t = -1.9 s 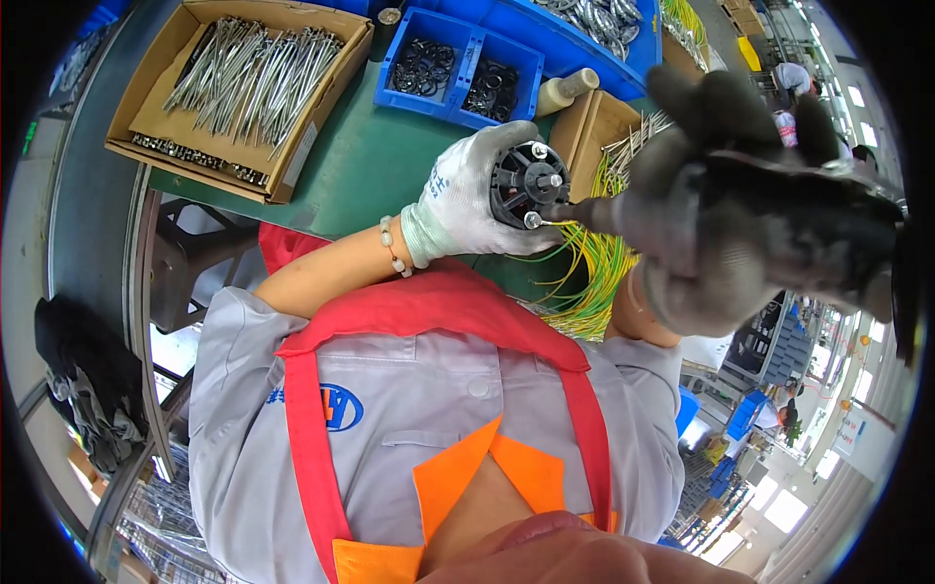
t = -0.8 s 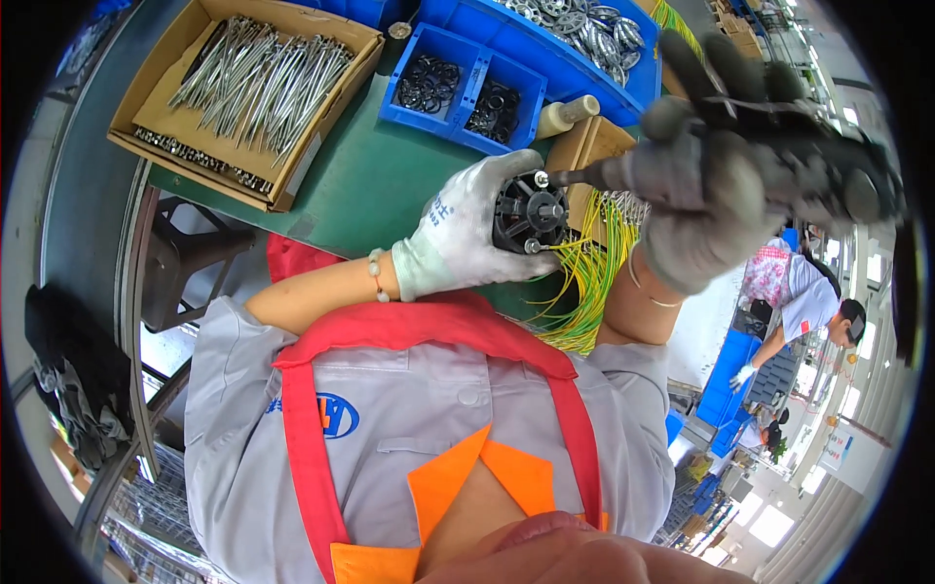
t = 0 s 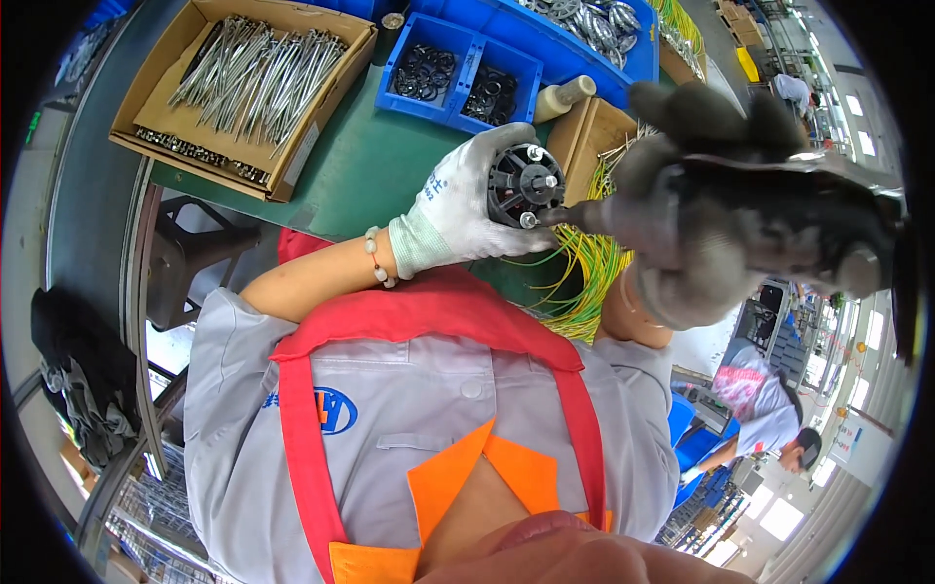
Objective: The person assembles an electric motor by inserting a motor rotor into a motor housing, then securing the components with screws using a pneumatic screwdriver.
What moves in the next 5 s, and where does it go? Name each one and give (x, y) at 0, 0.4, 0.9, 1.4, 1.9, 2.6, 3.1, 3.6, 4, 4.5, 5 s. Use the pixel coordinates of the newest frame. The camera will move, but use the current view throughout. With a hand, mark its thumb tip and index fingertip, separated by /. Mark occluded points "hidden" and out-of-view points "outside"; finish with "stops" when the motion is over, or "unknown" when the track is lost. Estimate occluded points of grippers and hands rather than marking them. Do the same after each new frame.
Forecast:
assembled gray motor with black cap and ground wire: (523, 185) (528, 187) (529, 185) (561, 121) (247, 212) (80, 244) (74, 249) (81, 246) (80, 263) (78, 239) (78, 239)
pneumatic screwdriver: (745, 222) (754, 255) (742, 163) hidden hidden (700, 135) (683, 58) (668, 23) outside outside outside
left hand: (543, 247)/(524, 132) (546, 241)/(529, 136) (513, 232)/(507, 117) (541, 71)/(540, 60) (347, 114)/(347, 66) (81, 242)/(81, 247) (102, 232)/(70, 235) (109, 244)/(85, 255) (101, 276)/(81, 288) (169, 142)/(153, 120) (415, 91)/(425, 75)
right hand: (665, 191)/(744, 70) (612, 221)/(696, 87) (719, 112)/(751, 53) (531, 201)/(521, 175) (398, 233)/(395, 206) (653, 143)/(609, 85) (677, 104)/(635, 65) (656, 69)/(610, 39) (651, 81)/(642, 59) (593, 53)/(590, 39) (561, 137)/(568, 117)

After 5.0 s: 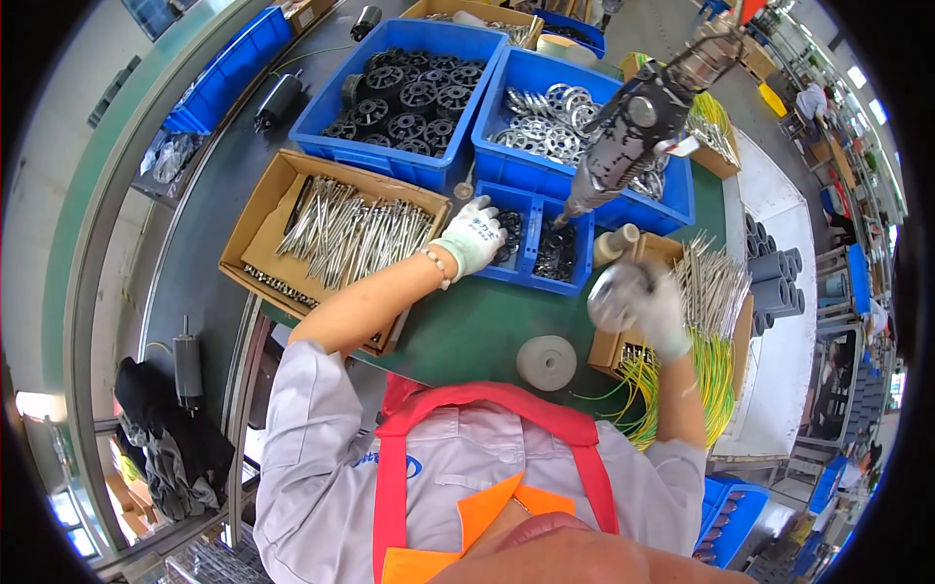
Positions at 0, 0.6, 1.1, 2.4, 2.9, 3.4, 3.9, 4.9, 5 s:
silver metal end cap: (614, 298) (533, 340) (529, 311) (513, 314) (519, 321) (533, 331) stops
copper-wound motor rotor: hidden hidden hidden hidden hidden (754, 472) (578, 378) (581, 356) (581, 352)
left hand: (490, 250)/(496, 234) (488, 226)/(491, 223) (477, 208)/(476, 198) (523, 342)/(529, 289) (522, 326)/(515, 277) (613, 429)/(629, 411) (577, 395)/(583, 357) (532, 360)/(538, 307) (533, 359)/(538, 306)
right hand: (613, 287)/(617, 264) (521, 380)/(516, 346) (511, 351)/(520, 305) (748, 524)/(755, 531) (691, 567)/(677, 570) (714, 496)/(695, 494) (571, 413)/(600, 355) (588, 376)/(600, 372) (584, 367)/(594, 361)

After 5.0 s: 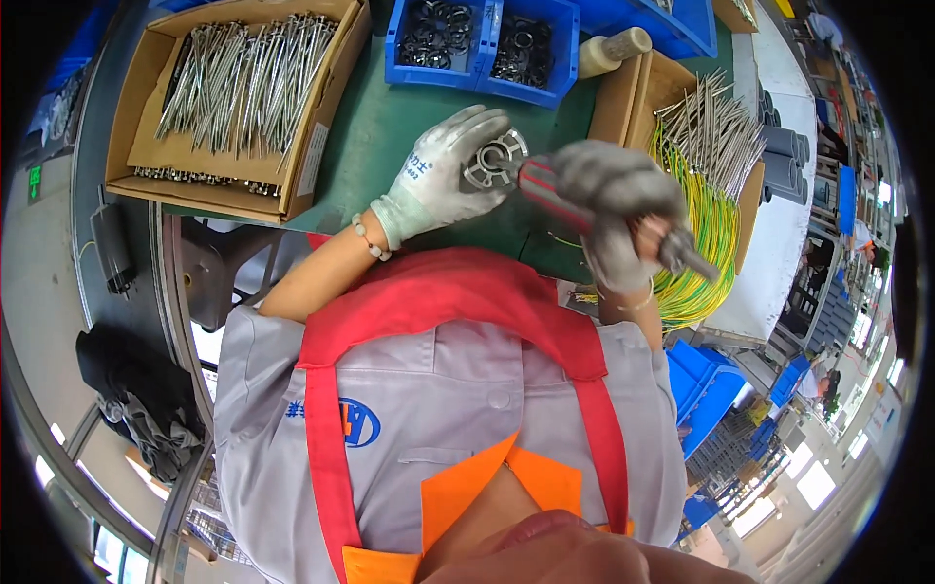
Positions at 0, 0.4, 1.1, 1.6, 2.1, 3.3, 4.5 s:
silver metal end cap: (495, 159) (491, 161) (484, 169) (470, 153) (457, 138) (559, 184) (559, 184)
copper-wound motor rotor: (606, 212) (545, 173) (518, 146) (507, 144) (437, 125) (582, 177) (582, 177)
beige plastic guide sleeve: (612, 53) (612, 53) (610, 54) (719, 120) (722, 183) stops
gray cylindrical motor housing: hidden hidden hidden hidden hidden (714, 296) (540, 109)
left hand: (498, 194)/(502, 122) (505, 186)/(500, 110) (492, 202)/(483, 114) (511, 188)/(500, 111) (480, 182)/(466, 95) (675, 331)/(708, 249) (547, 202)/(587, 28)
right hand: (583, 218)/(603, 213) (521, 162)/(534, 131) (613, 96)/(634, 56) (779, 115)/(802, 86) (812, 208)/(815, 195) (732, 297)/(743, 289) (669, 172)/(705, 114)

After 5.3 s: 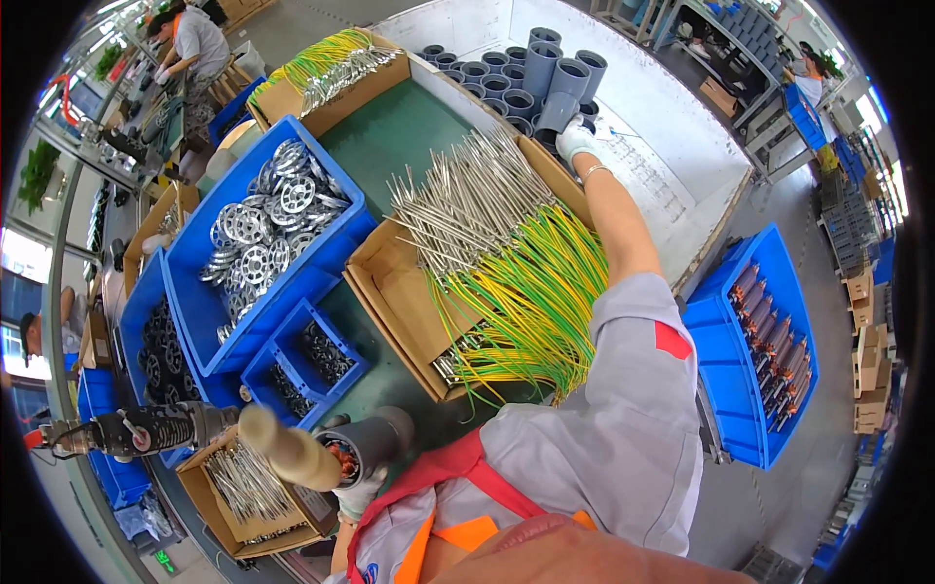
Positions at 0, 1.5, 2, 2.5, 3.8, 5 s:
beige plastic guide sleeve: (289, 448) (289, 448) (308, 301) (350, 302) (335, 316) (335, 316)
gray cylindrical motor housing: (362, 445) (380, 437) (372, 429) (374, 433) (385, 435) (379, 420)
left hand: (381, 460)/(343, 428) (414, 453)/(344, 409) (416, 450)/(337, 411) (416, 456)/(340, 412) (423, 449)/(349, 412) (414, 435)/(354, 398)
right hand: (556, 131)/(580, 116) (441, 153)/(416, 127) (301, 354)/(270, 299) (338, 327)/(331, 288) (398, 489)/(344, 387) (388, 461)/(334, 392)

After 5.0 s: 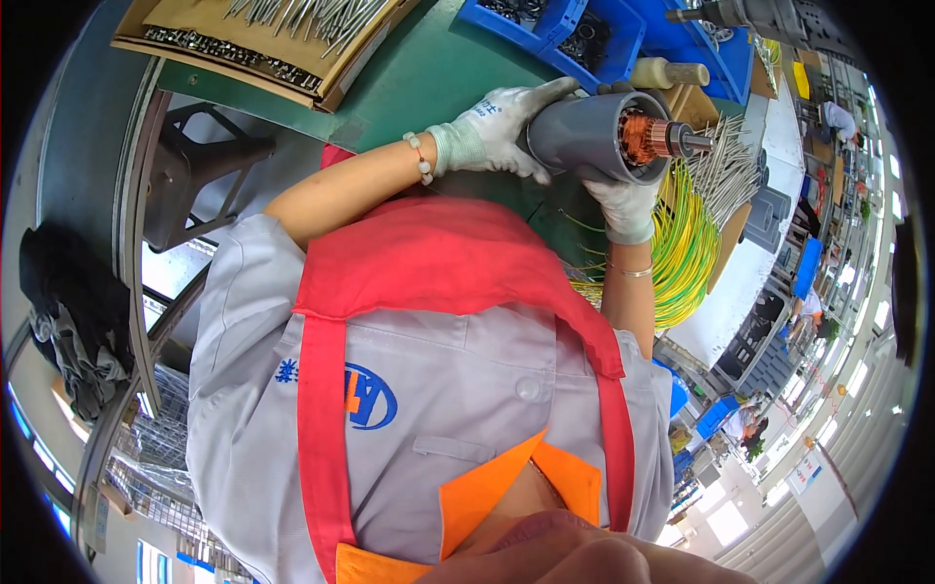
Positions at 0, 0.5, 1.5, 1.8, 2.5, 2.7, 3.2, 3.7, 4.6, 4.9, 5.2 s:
copper-wound motor rotor: (640, 139) (643, 136) (714, 176) (746, 204) (715, 179) (677, 159) (631, 152) (635, 153) (633, 150) (622, 157) (616, 162)
gray cylindrical motor housing: (593, 137) (592, 136) (642, 152) (667, 169) (646, 157) (620, 148) (588, 147) (593, 147) (599, 157) (592, 161) (586, 164)
left hand: (550, 172)/(573, 89) (546, 172)/(570, 79) (536, 199)/(550, 80) (543, 185)/(561, 83) (547, 182)/(564, 95) (548, 180)/(565, 94) (544, 183)/(563, 76) (538, 179)/(567, 81) (527, 183)/(567, 94) (532, 191)/(558, 102) (531, 190)/(549, 108)
right hand: (565, 168)/(639, 88) (570, 159)/(645, 93) (635, 215)/(718, 125) (682, 218)/(738, 147) (639, 202)/(718, 141) (612, 186)/(695, 124) (571, 181)/(656, 113) (563, 184)/(638, 111) (627, 179)/(620, 108) (576, 212)/(615, 105) (564, 193)/(615, 114)

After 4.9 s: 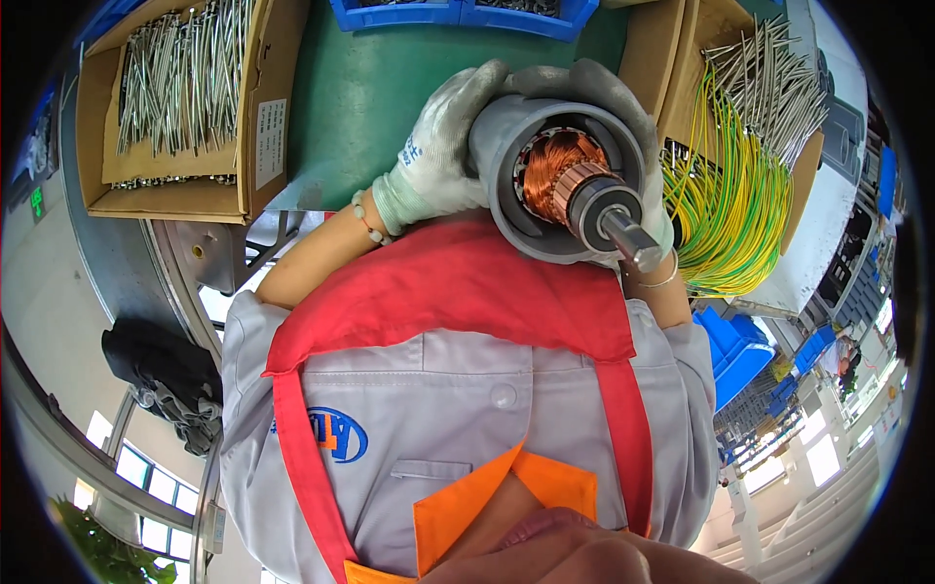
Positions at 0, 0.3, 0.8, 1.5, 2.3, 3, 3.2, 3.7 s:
copper-wound motor rotor: (567, 178) (572, 175) (568, 174) (580, 193) stops
black plastic end cap: hidden hidden hidden hidden hidden (188, 108) (254, 95) (243, 131)
right hand: (529, 260)/(559, 71) (524, 220)/(578, 74) (538, 233)/(581, 69) outside (630, 7)/outside (644, 35)/(638, 8) outside outside

